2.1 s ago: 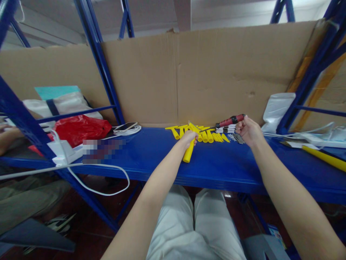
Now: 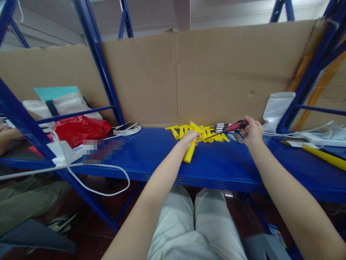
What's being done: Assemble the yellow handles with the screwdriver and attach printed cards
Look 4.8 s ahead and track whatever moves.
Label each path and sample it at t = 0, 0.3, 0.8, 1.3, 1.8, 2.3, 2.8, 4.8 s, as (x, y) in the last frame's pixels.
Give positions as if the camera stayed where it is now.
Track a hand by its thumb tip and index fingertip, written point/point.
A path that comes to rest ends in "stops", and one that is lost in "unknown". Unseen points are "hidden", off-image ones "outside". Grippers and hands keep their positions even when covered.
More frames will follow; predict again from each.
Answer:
red and black screwdriver: (230, 129) (227, 132) (215, 138) (208, 144) stops
yellow T-shaped handle: (191, 148) (191, 148) (191, 148) (191, 148) (191, 148) (191, 148) (191, 148) (200, 144)
left hand: (200, 136)/(199, 134) (200, 136)/(200, 133) (200, 136)/(200, 134) (200, 136)/(199, 133) (202, 136)/(199, 133) (201, 136)/(200, 134) (201, 137)/(200, 134) (205, 142)/(211, 132)
right hand: (245, 114)/(252, 123) (237, 119)/(245, 125) (220, 133)/(223, 135) (216, 141)/(219, 144) (233, 134)/(230, 135) (239, 141)/(232, 136) (235, 143)/(229, 140) (229, 142)/(232, 142)

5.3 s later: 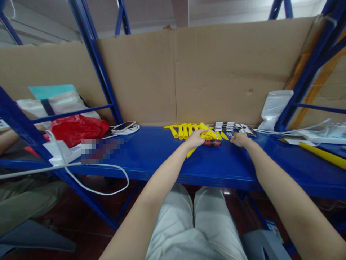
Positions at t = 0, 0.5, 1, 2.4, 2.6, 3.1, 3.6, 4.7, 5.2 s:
yellow T-shaped handle: (199, 142) (199, 142) (199, 142) (200, 140) (200, 140) (202, 139) (208, 137) (198, 141) (200, 143)
left hand: (202, 140)/(209, 130) (202, 140)/(208, 131) (203, 141)/(209, 131) (201, 140)/(208, 130) (201, 139)/(207, 129) (202, 138)/(207, 129) (203, 142)/(213, 131) (205, 134)/(201, 122) (208, 137)/(206, 124)

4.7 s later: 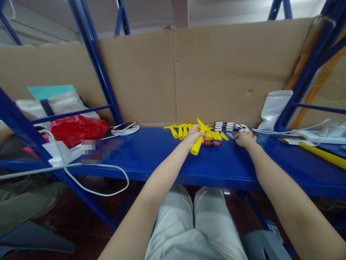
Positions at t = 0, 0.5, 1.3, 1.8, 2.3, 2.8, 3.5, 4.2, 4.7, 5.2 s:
red and black screwdriver: (208, 143) (208, 143) (208, 143) (208, 143) (208, 143) (208, 143) (208, 143) (226, 126) (226, 121) (226, 122)
left hand: (205, 135)/(201, 123) (208, 137)/(205, 124) (211, 143)/(212, 128) (211, 143)/(213, 127) (211, 143)/(213, 127) (212, 142)/(213, 125) (202, 133)/(196, 120) (200, 132)/(193, 121) (204, 135)/(200, 124) (204, 135)/(200, 125)
right hand: (236, 139)/(232, 138) (234, 138)/(233, 140) (220, 128)/(220, 130) (213, 128)/(215, 130) (215, 128)/(216, 130) (213, 127)/(216, 126) (210, 145)/(216, 146) (241, 111)/(243, 120) (248, 109)/(244, 119) (247, 110)/(244, 119)

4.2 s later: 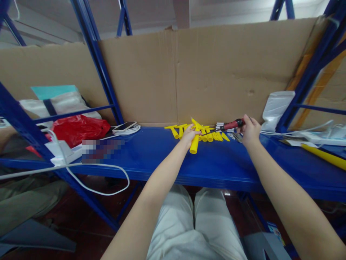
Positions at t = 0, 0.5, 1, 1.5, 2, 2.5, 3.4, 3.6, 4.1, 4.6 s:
red and black screwdriver: (228, 126) (228, 121) (228, 122) (229, 121) (230, 120) (226, 121) stops
left hand: (201, 133)/(194, 121) (205, 135)/(201, 125) (205, 135)/(201, 125) (205, 136)/(201, 125) (204, 138)/(201, 125) (202, 136)/(198, 123) stops
right hand: (243, 112)/(244, 121) (249, 110)/(246, 120) (249, 111)/(245, 119) (249, 112)/(246, 120) (250, 112)/(247, 117) (243, 113)/(243, 117) (245, 111)/(239, 118) (242, 112)/(239, 119) stops

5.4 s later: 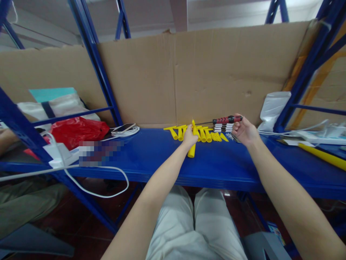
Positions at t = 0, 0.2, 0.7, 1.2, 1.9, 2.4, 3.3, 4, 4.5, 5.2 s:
red and black screwdriver: (222, 121) (222, 120) (222, 123) (222, 120) (221, 123) (222, 120) (221, 122) (222, 122) (227, 123) (227, 132)
right hand: (239, 113)/(237, 116) (238, 113)/(240, 120) (239, 113)/(240, 123) (241, 112)/(239, 120) (240, 112)/(237, 122) (241, 111)/(239, 121) (235, 114)/(235, 118) (237, 113)/(240, 123) (243, 113)/(246, 123) (236, 119)/(244, 125)

